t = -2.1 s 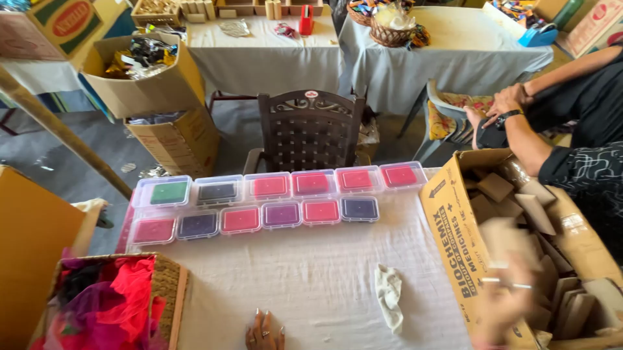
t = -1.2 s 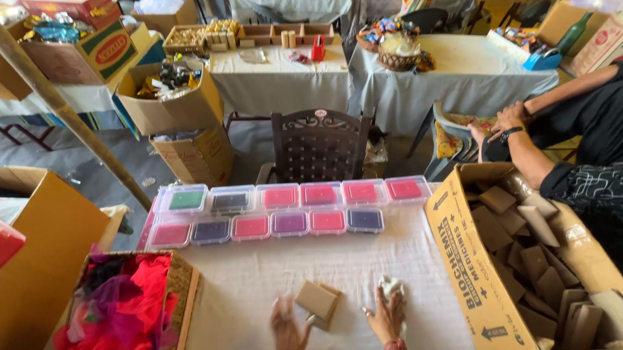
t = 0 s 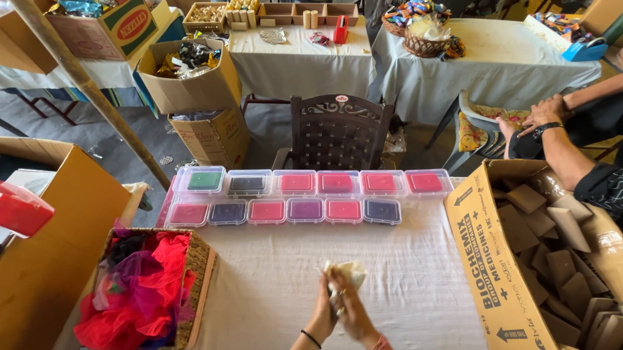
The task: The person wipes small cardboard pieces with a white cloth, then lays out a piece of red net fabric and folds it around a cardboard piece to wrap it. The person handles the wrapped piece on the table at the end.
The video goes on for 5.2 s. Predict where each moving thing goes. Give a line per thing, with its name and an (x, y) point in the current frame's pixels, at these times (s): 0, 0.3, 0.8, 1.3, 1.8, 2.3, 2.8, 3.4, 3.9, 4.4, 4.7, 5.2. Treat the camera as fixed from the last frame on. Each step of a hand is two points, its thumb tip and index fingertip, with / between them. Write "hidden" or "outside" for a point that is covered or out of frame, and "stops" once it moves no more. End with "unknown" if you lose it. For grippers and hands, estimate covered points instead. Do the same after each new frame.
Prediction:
white cloth: (348, 275) (335, 271) (336, 279) (330, 272) (322, 274) (357, 288) (349, 311) (354, 296) (340, 286) (341, 277) (336, 282) (325, 276)
small brown cardboard piece: (329, 290) (320, 274) (323, 289) (332, 298) (338, 296) (343, 294) (342, 286) (349, 306) (327, 274) stops
left hand: (320, 274)/(337, 273) (312, 265)/(336, 268) (318, 277)/(336, 274) (323, 281)/(339, 278) (312, 281)/(329, 279) (329, 287)/(337, 284) (331, 283)/(325, 270) (344, 290)/(350, 286) (319, 275)/(337, 275) (321, 278)/(337, 274) (317, 271)/(336, 271) (321, 270)/(339, 272)
right hand: (334, 298)/(330, 275) (329, 299)/(326, 276) (331, 298)/(321, 273) (336, 285)/(330, 263) (325, 301)/(319, 277) (360, 276)/(350, 270) (352, 279)/(353, 260) (365, 273)/(366, 256) (342, 294)/(338, 284) (332, 290)/(327, 272) (331, 303)/(324, 284) (331, 302)/(324, 276)

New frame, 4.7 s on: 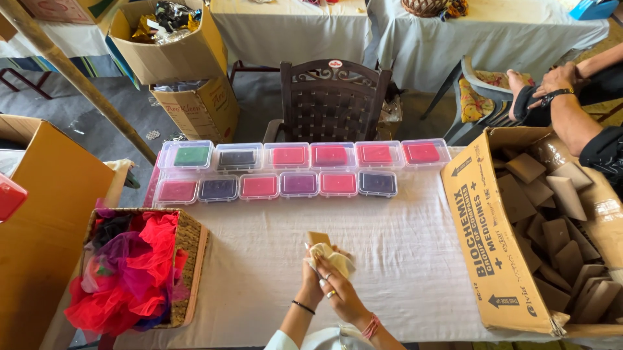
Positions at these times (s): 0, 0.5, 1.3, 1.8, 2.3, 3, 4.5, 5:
white cloth: (333, 259) (321, 253) (332, 253) (334, 248) (329, 248) (322, 250) (338, 231) (334, 238)
small brown cardboard piece: (319, 245) (323, 246) (335, 279) (333, 273) (330, 267) hidden (334, 276) (334, 274)
left hand: (313, 248)/(333, 246) (317, 246)/(336, 247) (327, 257)/(341, 250) (324, 254)/(338, 248) (320, 258)/(334, 254) (315, 258)/(329, 253) (324, 250)/(340, 242) (321, 250)/(337, 242)
right hand: (328, 278)/(321, 260) (328, 277)/(320, 252) (340, 260)/(339, 237) (340, 269)/(334, 244) (337, 262)/(334, 242) (326, 271)/(324, 250) (336, 260)/(331, 237) (343, 262)/(335, 245)

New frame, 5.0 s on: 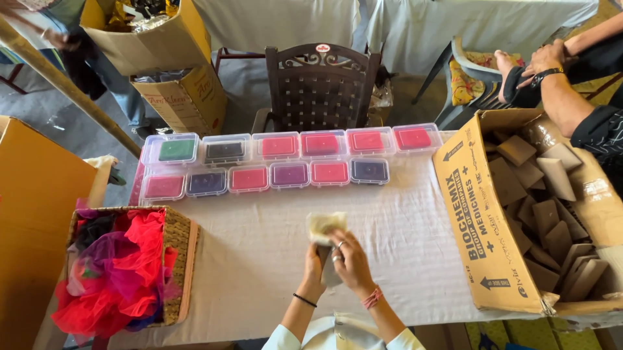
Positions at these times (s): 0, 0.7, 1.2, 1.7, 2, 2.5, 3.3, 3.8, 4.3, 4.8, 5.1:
white cloth: (326, 227) (330, 210) (319, 211) (336, 236) (327, 231) (314, 216) (345, 231) (341, 236) (331, 231) (315, 213) (302, 229)
small brown cardboard piece: (328, 262) (323, 240) (316, 232) (327, 229) (320, 223) (320, 245) (331, 236) (332, 233) (320, 236) (320, 246) (307, 224)
left hand: (315, 239)/(331, 231) (314, 223)/(330, 216) (307, 217)/(323, 208) (314, 225)/(326, 227) (313, 225)/(313, 216) (310, 227)/(327, 221) (321, 228)/(324, 228) (322, 235)/(314, 220) (309, 227)/(318, 217) (308, 230)/(325, 223) (294, 228)/(317, 221)
right hand: (336, 251)/(328, 234) (328, 232)/(325, 209) (329, 232)/(327, 207) (342, 224)/(343, 208) (335, 228)/(330, 220) (324, 239)/(320, 220) (354, 225)/(344, 222) (348, 228)/(345, 220) (334, 236)/(337, 222) (321, 240)/(315, 218) (316, 256)/(308, 234)

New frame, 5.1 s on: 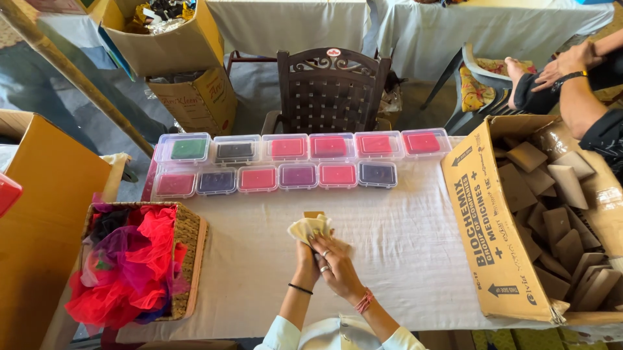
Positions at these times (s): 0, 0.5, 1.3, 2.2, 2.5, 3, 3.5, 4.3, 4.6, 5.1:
white cloth: (310, 229) (316, 228) (319, 222) (324, 224) (326, 219) (323, 225) (313, 219) (336, 220) (331, 220) (335, 215)
small brown cardboard piece: (314, 226) (314, 229) (314, 249) (314, 239) (322, 246) (318, 246) (322, 240) (328, 231) (325, 231) (330, 236)
left hand: (301, 228)/(324, 223) (301, 226)/(327, 221) (292, 226)/(321, 220) (294, 224)/(324, 222) (302, 229)/(327, 224) (306, 230)/(330, 225) (300, 227)/(326, 221) (315, 225)/(313, 219) (324, 224)/(328, 214) (317, 221)/(334, 218)
right hand: (322, 257)/(315, 235) (323, 256)/(317, 232) (329, 252)/(324, 222) (331, 248)/(328, 225) (328, 248)/(324, 221) (326, 263)/(323, 231) (323, 249)/(311, 227) (350, 232)/(340, 225) (336, 238)/(336, 220) (333, 236)/(330, 214)

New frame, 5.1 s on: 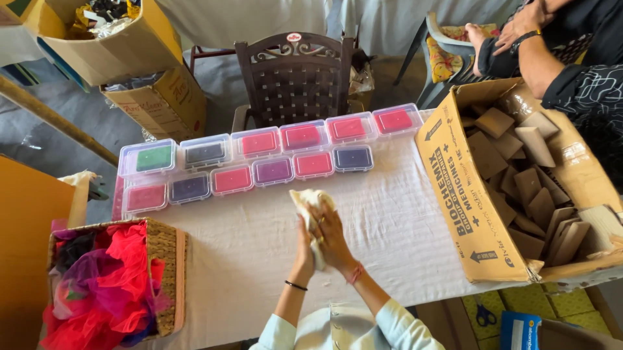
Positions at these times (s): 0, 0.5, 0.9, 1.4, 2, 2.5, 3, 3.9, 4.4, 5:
white cloth: (311, 209) (313, 209) (334, 215) (306, 213) (316, 228) (320, 220) (310, 225) (335, 214) (313, 221) (314, 218)
small brown cardboard piece: (311, 230) (317, 234) (323, 240) (316, 234) (308, 226) (315, 246) (301, 223) (315, 234) hidden hidden
left hand: (297, 217)/(315, 211) (311, 226)/(319, 220) (312, 226)/(320, 227) (298, 224)/(305, 217) (301, 223)/(302, 218) (308, 229)/(318, 219) (296, 220)/(311, 216) (312, 225)/(313, 222) (315, 229)/(320, 220) (310, 231)/(322, 224)
right hand: (313, 231)/(306, 209) (319, 218)/(319, 203) (339, 208)/(336, 215) (307, 237)/(312, 211) (324, 234)/(322, 218) (320, 229)/(323, 208) (319, 234)/(317, 209) (345, 212)/(336, 211) (319, 228)/(321, 204) (320, 221)/(317, 200)

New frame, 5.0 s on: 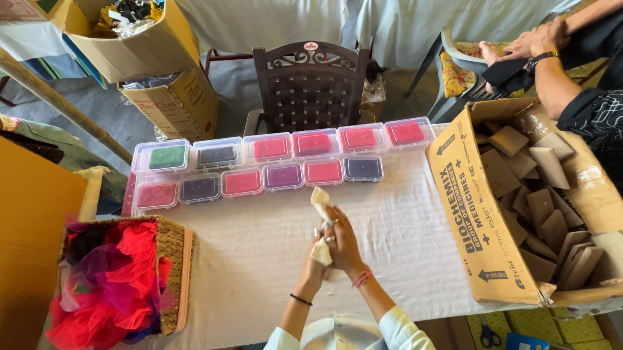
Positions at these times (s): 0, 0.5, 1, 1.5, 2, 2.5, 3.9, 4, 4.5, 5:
white cloth: (321, 224) (331, 232) (311, 249) (324, 238) (334, 226) (311, 267) (328, 224) (317, 226) (313, 233) (316, 223)
small brown cardboard piece: hidden (322, 231) (317, 243) (312, 256) (328, 252) (284, 228) (267, 244) stops
small brown cardboard piece: (324, 268) (324, 268) hidden hidden hidden (326, 249) (321, 238) (318, 214) (305, 234) hidden
left hand: (316, 236)/(328, 229) (308, 228)/(318, 229) (302, 228)/(309, 215) (300, 230)/(316, 222) (318, 234)/(324, 244) (269, 224)/(277, 219) (314, 228)/(325, 219) (310, 227)/(324, 220) (304, 229)/(318, 219) (305, 230)/(317, 220)
right hand: (327, 227)/(325, 205) (339, 218)/(330, 222) (315, 246)/(314, 223) (316, 252)/(313, 226) (340, 216)/(338, 220) (316, 257)/(310, 246) (326, 240)/(328, 216) (320, 243)/(320, 219) (317, 232)/(318, 209) (317, 227)/(314, 202)

